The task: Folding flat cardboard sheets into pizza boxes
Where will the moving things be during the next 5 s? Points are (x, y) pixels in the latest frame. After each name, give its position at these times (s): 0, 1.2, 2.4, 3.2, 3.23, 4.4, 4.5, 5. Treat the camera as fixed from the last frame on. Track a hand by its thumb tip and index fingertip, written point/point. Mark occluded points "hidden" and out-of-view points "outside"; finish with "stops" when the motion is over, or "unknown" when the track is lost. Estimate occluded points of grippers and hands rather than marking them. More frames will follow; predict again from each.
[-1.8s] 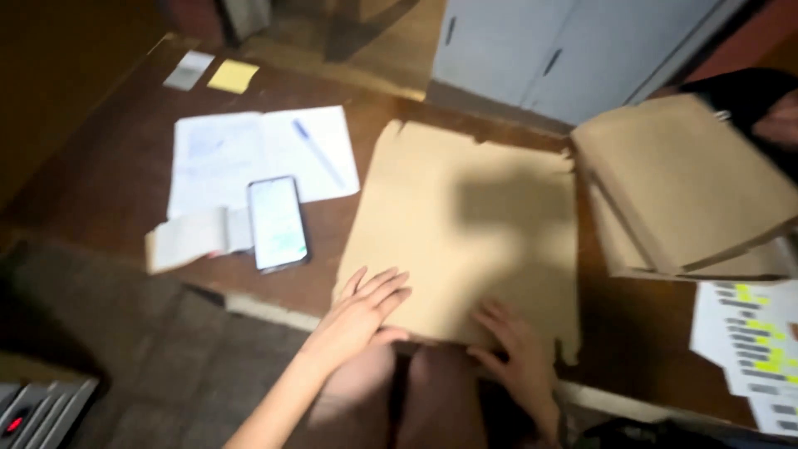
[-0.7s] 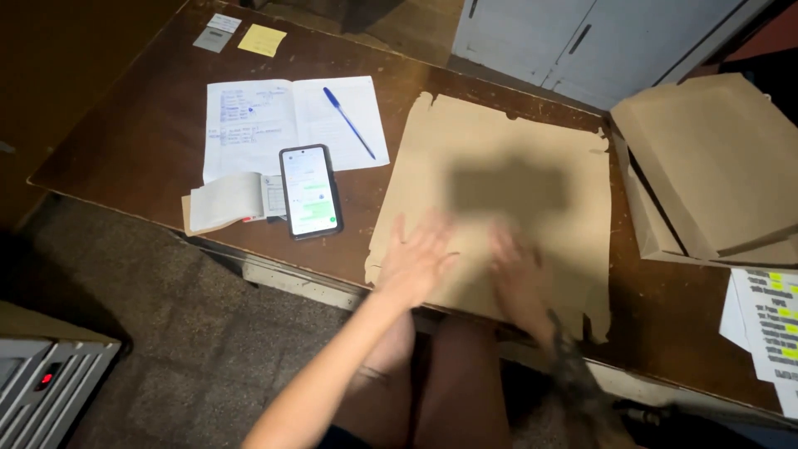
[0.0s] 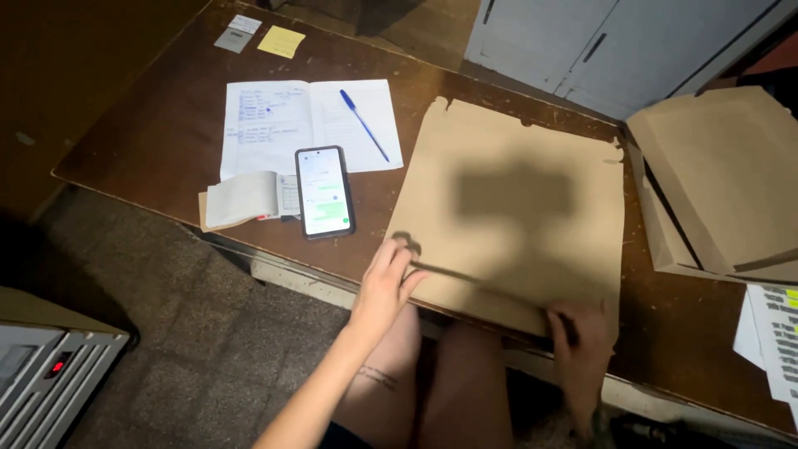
brown cardboard pizza box base sheet: (511, 218) (499, 219) (537, 235) (503, 220) (502, 221) (496, 212) (496, 211) (534, 244)
left hand: (430, 272)/(414, 261) (393, 252)/(391, 253) (451, 329)/(454, 324) (419, 257)/(397, 246) (417, 256)/(397, 243) (493, 306)/(490, 293) (475, 296)/(489, 299) (429, 256)/(456, 234)
right hand: (553, 315)/(550, 312) (583, 333)/(580, 330) (450, 364)/(449, 344) (552, 303)/(570, 304) (551, 303)/(569, 301) (575, 338)/(590, 325) (580, 340)/(594, 318) (602, 334)/(592, 308)

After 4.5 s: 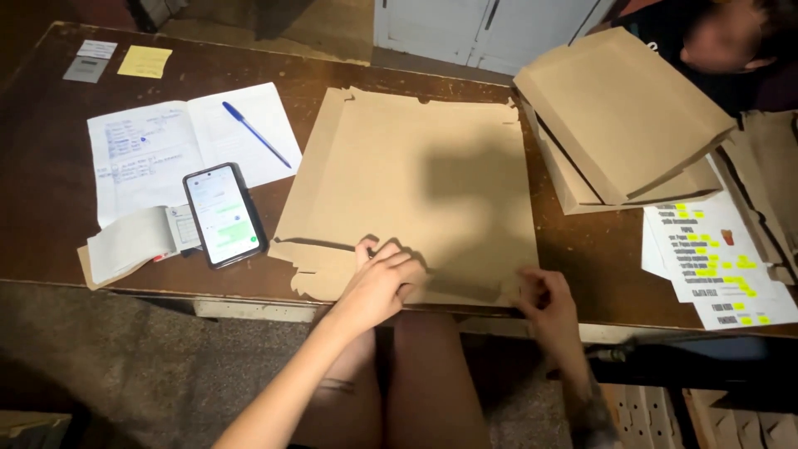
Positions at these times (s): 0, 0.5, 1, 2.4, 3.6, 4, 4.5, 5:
brown cardboard pizza box base sheet: (414, 193) (449, 219) (420, 208) (417, 200) (425, 227) (414, 205) (411, 204) (410, 191)
left hand: (401, 284)/(413, 284) (340, 257)/(358, 229) (329, 297)/(326, 278) (419, 299)/(423, 284) (355, 342)/(352, 325) (362, 315)/(337, 318) (335, 273)/(309, 289) (445, 303)/(453, 268)
right hand: (513, 298)/(521, 274) (525, 289)/(512, 267) (479, 311)/(479, 297) (522, 293)/(528, 285) (499, 325)/(488, 312) (486, 280)/(500, 269) (525, 284)/(526, 273) (507, 299)/(520, 279)

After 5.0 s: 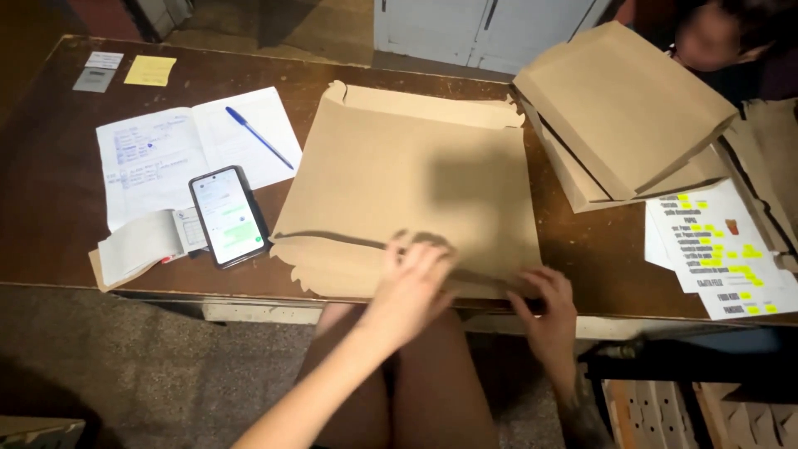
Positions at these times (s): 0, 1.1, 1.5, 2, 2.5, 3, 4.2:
brown cardboard pizza box base sheet: (411, 187) (417, 185) (417, 174) (417, 194) (421, 182) (402, 185) (396, 170)
left hand: (448, 296)/(455, 262) (365, 263)/(376, 233) (393, 301)/(408, 286) (448, 318)/(447, 313) (457, 296)/(450, 297) (464, 282)/(465, 284) (451, 272)/(461, 269)
right hand: (510, 292)/(523, 272) (534, 271)/(533, 269) (504, 248)/(524, 212) (480, 337)/(480, 307) (485, 326)/(479, 334) (510, 291)/(509, 289) (493, 275)/(491, 274)

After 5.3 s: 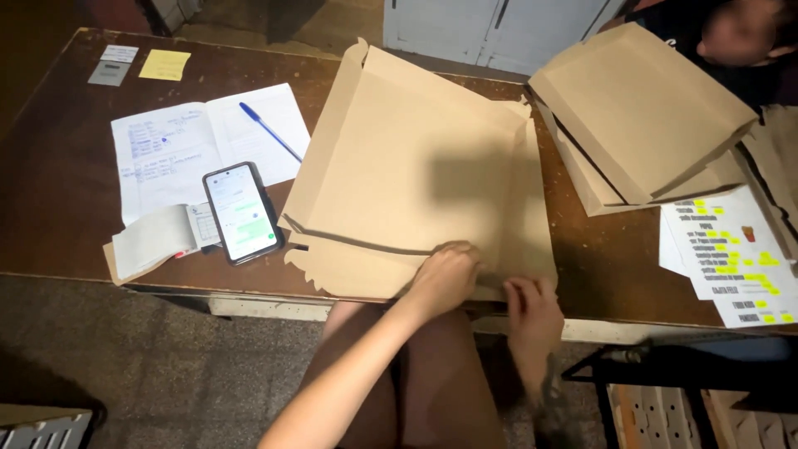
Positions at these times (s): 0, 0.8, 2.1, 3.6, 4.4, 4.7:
brown cardboard pizza box base sheet: (414, 168) (413, 172) (425, 189) (439, 180) (423, 177) (423, 175)
left hand: (484, 265)/(478, 269) (441, 277)/(450, 264) (452, 298)/(441, 307) (412, 293)/(415, 291) (460, 280)/(450, 279) (450, 282)/(451, 287)
right hand: (505, 280)/(510, 281) (492, 293)/(508, 263) (486, 318)/(490, 316) (533, 253)/(555, 220) (488, 307)/(491, 306) (464, 288)/(469, 290)

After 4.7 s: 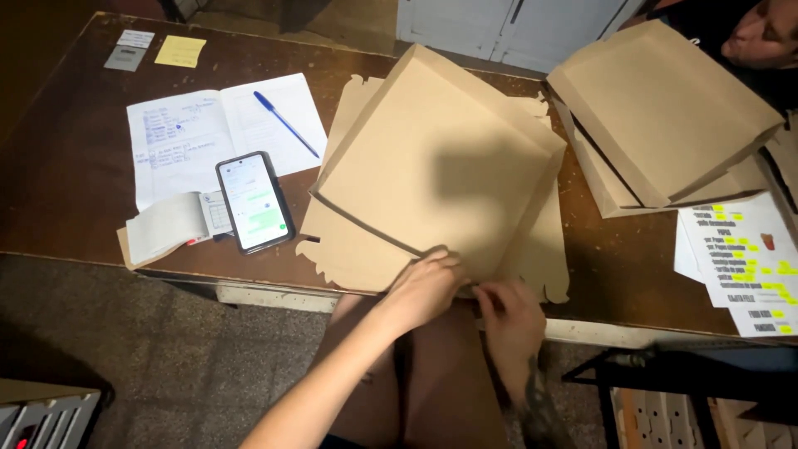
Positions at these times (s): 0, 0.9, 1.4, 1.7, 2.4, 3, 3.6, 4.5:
brown cardboard pizza box base sheet: (443, 172) (462, 201) (452, 199) (422, 245) stops
folded brown cardboard pizza box lid: (663, 110) (668, 103) (736, 43) (782, 45) (517, 247) (455, 156) (455, 105) (448, 171)
left hand: (462, 281)/(463, 286) (429, 307)/(437, 300) (442, 281)/(435, 273) (437, 273)/(412, 230) (395, 271)/(372, 211) (356, 159)/(343, 143) (321, 105)/(310, 95) (366, 213)/(329, 184)
right hand: (477, 288)/(481, 289) (633, 187)/(649, 171) (716, 156)/(716, 178) outside (741, 203)/(691, 214) (531, 133)/(545, 121) (561, 98)/(581, 70) (557, 208)/(563, 194)

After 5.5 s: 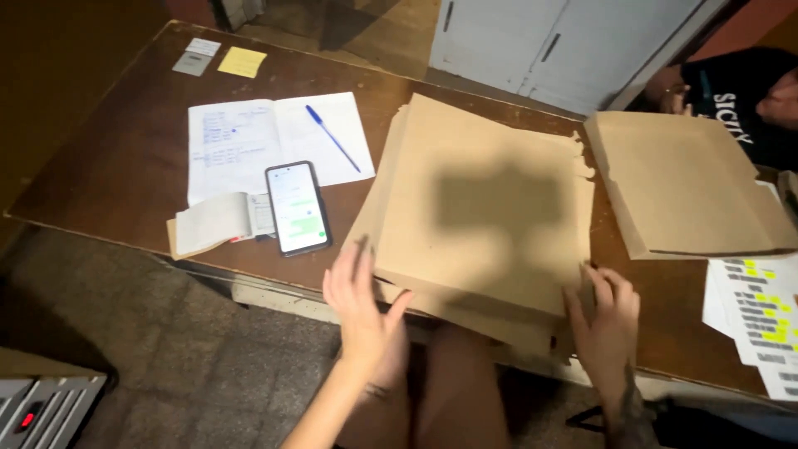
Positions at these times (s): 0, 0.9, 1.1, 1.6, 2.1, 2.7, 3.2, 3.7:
brown cardboard pizza box base sheet: hidden (383, 237) (373, 238) (409, 242) hidden hidden hidden hidden
folded brown cardboard pizza box lid: (484, 210) (474, 214) (473, 214) (485, 213) (499, 189) (550, 175) (568, 208) (552, 199)
left hand: (412, 296)/(366, 248) (386, 278)/(377, 263) (388, 275)/(381, 265) (400, 285)/(383, 259) (404, 270)/(372, 219) (413, 159)/(403, 126) (538, 160)/(523, 56) (514, 130)/(499, 63)
right hand: (571, 291)/(586, 267) (406, 285)/(399, 254) (410, 286)/(407, 255) (428, 304)/(434, 269) (558, 268)/(614, 242) (558, 261)/(591, 273) (573, 191)/(617, 105) (694, 206)/(759, 138)

